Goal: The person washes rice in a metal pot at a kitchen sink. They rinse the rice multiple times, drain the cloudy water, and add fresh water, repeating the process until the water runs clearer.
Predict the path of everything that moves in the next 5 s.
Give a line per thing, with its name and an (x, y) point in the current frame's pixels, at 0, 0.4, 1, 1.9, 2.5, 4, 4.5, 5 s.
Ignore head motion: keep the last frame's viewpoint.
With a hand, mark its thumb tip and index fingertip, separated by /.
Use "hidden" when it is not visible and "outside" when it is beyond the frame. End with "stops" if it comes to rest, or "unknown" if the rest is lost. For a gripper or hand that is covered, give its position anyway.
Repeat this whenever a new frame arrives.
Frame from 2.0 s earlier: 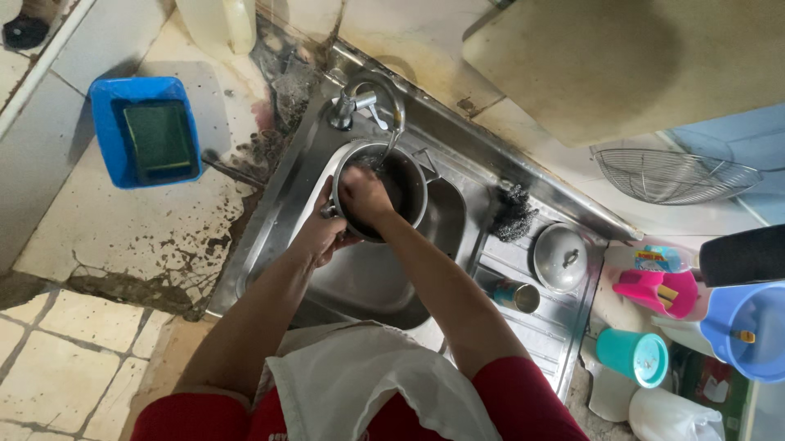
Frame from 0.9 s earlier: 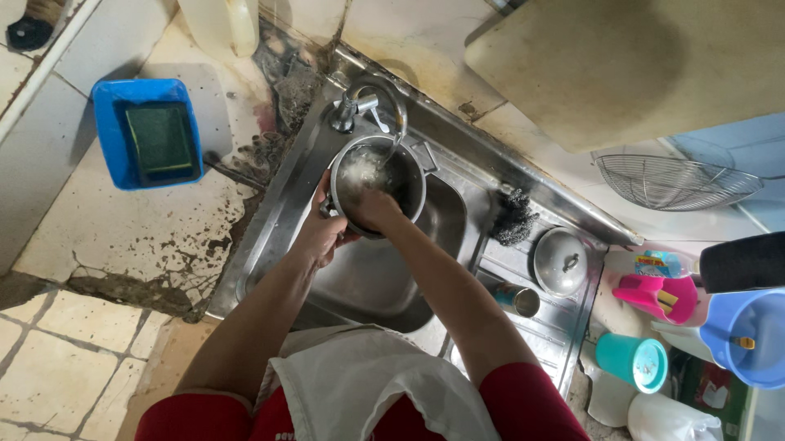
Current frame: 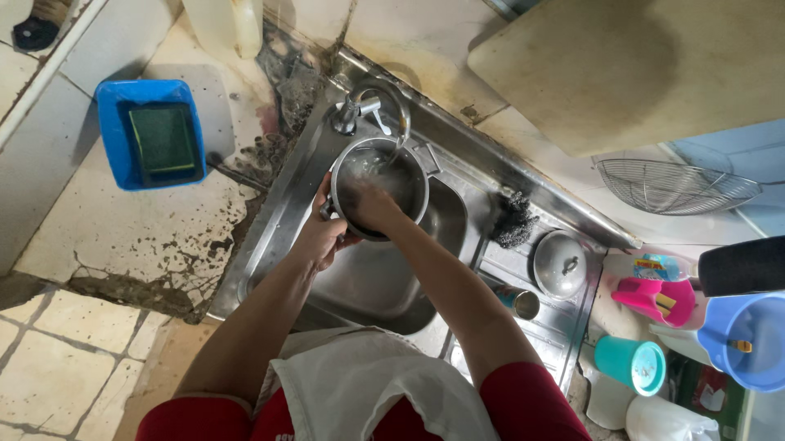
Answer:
metal pot with rice: (380, 189) (378, 190) (386, 204) (378, 217) (374, 215) (365, 208) (369, 207) (376, 207)
left hand: (347, 228)/(329, 175) (348, 230)/(328, 179) (348, 240)/(338, 188) (358, 246)/(350, 193) (357, 246)/(357, 191) (353, 239)/(358, 188) (361, 237)/(367, 190) (357, 238)/(374, 190)
right hand: (347, 206)/(353, 185) (347, 185)/(343, 177) (356, 225)/(360, 209) (398, 241)/(391, 239) (379, 242)/(384, 235) (370, 248)/(370, 248) (374, 252)/(375, 251) (378, 237)/(372, 239)

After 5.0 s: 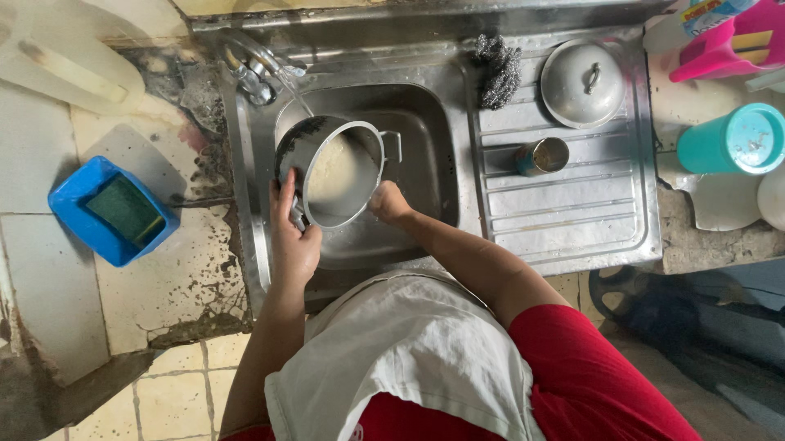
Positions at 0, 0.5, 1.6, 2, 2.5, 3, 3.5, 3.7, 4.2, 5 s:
metal pot with rice: (335, 173) (336, 171) (320, 153) (289, 160) (298, 153) (295, 147) stops
left hand: (315, 221)/(291, 170) (312, 222)/(295, 167) (295, 203)/(258, 156) (290, 204)/(257, 172) (295, 201)/(257, 171) stops
right hand: (372, 193)/(367, 198) (371, 202)/(370, 205) (365, 169)/(360, 165) (292, 127)/(296, 124) (300, 164)/(299, 137) (281, 140)/(281, 140) (305, 188)/(285, 166) (286, 168)/(278, 165) (306, 171)/(321, 153) (305, 178)/(291, 145)

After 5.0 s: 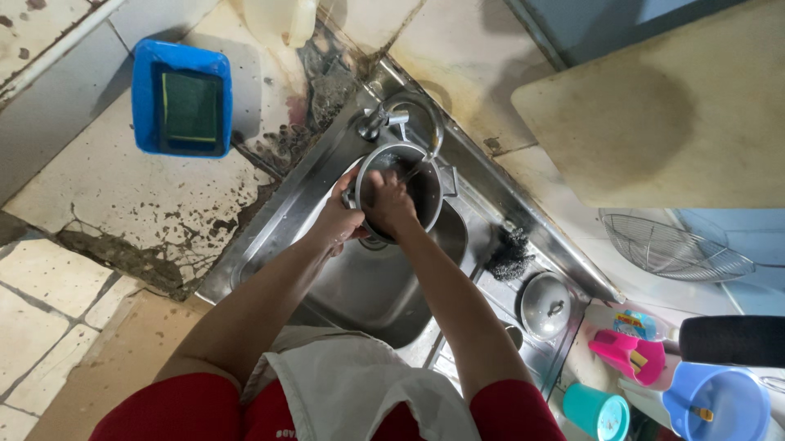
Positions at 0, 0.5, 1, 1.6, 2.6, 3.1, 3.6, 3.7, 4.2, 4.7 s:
right hand: (364, 206)/(376, 177) (368, 186)/(363, 179) (364, 203)/(370, 201) (370, 191)/(385, 169) (369, 207)/(375, 204) (380, 173)/(376, 159) (354, 214)/(356, 198) (357, 204)/(352, 195) (372, 194)/(383, 188) (366, 188)/(361, 178)

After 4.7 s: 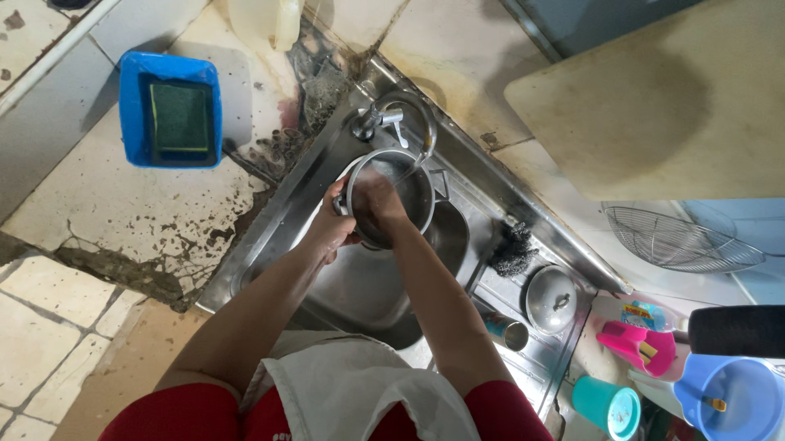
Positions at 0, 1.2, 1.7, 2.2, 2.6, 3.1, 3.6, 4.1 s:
metal pot with rice: (390, 197) (383, 250) (402, 286) (408, 298) (414, 306) (418, 286) (417, 298) (417, 302)
left hand: (353, 225)/(345, 177) (342, 281)/(341, 231) (386, 322)/(369, 283) (400, 341)/(388, 303) (407, 356)/(405, 315) (408, 325)/(404, 297) (406, 334)/(404, 302) (406, 349)/(410, 313)
right hand: (361, 187)/(356, 177) (403, 269)/(403, 261) (423, 307)/(423, 298) (419, 313)/(419, 306) (421, 314)/(420, 308) (421, 300)/(420, 294) (428, 308)/(428, 301) (425, 309)/(426, 299)

